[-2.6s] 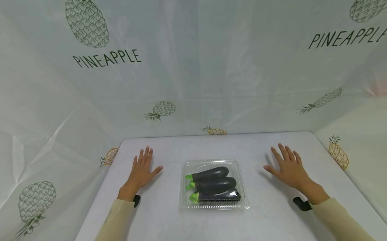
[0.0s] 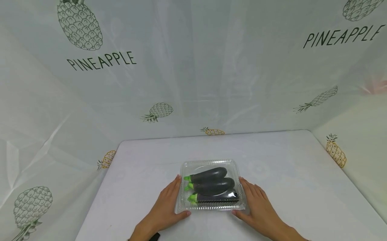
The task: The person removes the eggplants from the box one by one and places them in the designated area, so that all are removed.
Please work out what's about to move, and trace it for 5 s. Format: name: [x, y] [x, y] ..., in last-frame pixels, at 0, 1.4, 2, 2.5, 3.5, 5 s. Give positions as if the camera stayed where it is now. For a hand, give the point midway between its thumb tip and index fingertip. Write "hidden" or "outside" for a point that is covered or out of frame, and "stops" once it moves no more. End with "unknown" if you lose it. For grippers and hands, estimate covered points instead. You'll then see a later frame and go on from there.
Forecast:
clear plastic clamshell box: [211, 186] [212, 182] [211, 182] [212, 181] [211, 181] [211, 177]
left hand: [186, 197] [187, 195] [186, 194] [186, 194] [185, 193] [183, 186]
right hand: [237, 198] [237, 193] [238, 191] [239, 191] [242, 192] [243, 153]

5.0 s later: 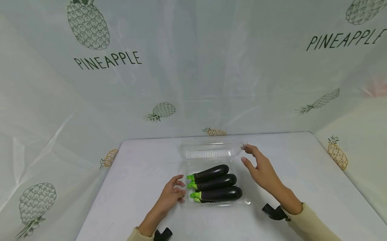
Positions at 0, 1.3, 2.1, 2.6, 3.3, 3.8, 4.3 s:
dark purple eggplant: [210, 173] [210, 173] [210, 173] [211, 180] [212, 179] [214, 179] [219, 173]
left hand: [185, 186] [185, 196] stops
right hand: [246, 154] [238, 158] [232, 170] [225, 179] [224, 182] [227, 180] [234, 173]

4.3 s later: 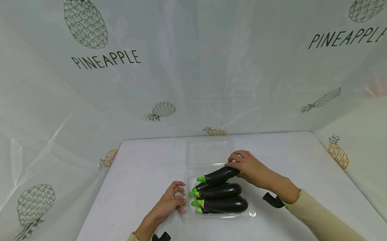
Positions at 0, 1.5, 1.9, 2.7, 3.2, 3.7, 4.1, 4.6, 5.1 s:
dark purple eggplant: [220, 175] [263, 152] [266, 151] [262, 154] [262, 154] [262, 151] stops
right hand: [234, 174] [277, 155] [279, 154] [275, 156] [276, 156] [275, 155] [272, 155] [252, 163] [234, 179]

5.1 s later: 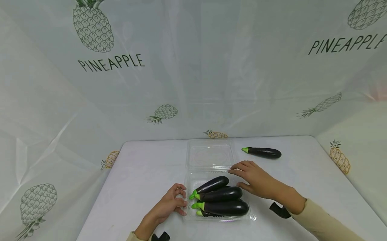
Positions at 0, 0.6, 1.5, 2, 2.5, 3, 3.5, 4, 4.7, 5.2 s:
dark purple eggplant: [220, 194] [220, 194] [219, 195] [221, 190] [235, 175] [253, 165] [264, 161] [265, 163] [263, 164] [263, 165]
right hand: [235, 181] [229, 190] [230, 196] [234, 190] [249, 176] [266, 168] [277, 165] [278, 166] [275, 166] [275, 166]

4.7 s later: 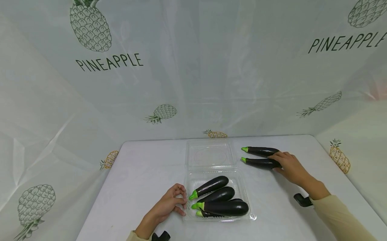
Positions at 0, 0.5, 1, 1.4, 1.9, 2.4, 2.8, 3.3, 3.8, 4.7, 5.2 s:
dark purple eggplant: [222, 208] [222, 208] [222, 208] [222, 208] [221, 208] [222, 208] [228, 197] [243, 180] [260, 171] [269, 174] [267, 174]
right hand: [275, 166] [275, 166] [256, 176] [237, 197] [234, 208] [236, 212] [242, 198] [258, 183] [275, 176] [284, 178] [282, 178]

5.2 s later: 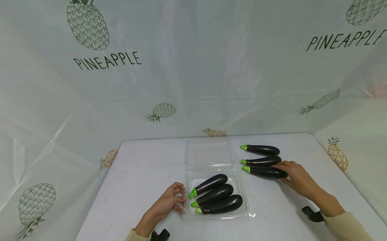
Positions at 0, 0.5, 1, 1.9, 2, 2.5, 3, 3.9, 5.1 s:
dark purple eggplant: [221, 206] [221, 206] [221, 206] [221, 206] [221, 206] [221, 206] [221, 206] [220, 206] [228, 198]
right hand: [280, 176] [280, 176] [275, 176] [247, 188] [245, 189] [239, 199] [237, 203] [236, 205] [244, 195]

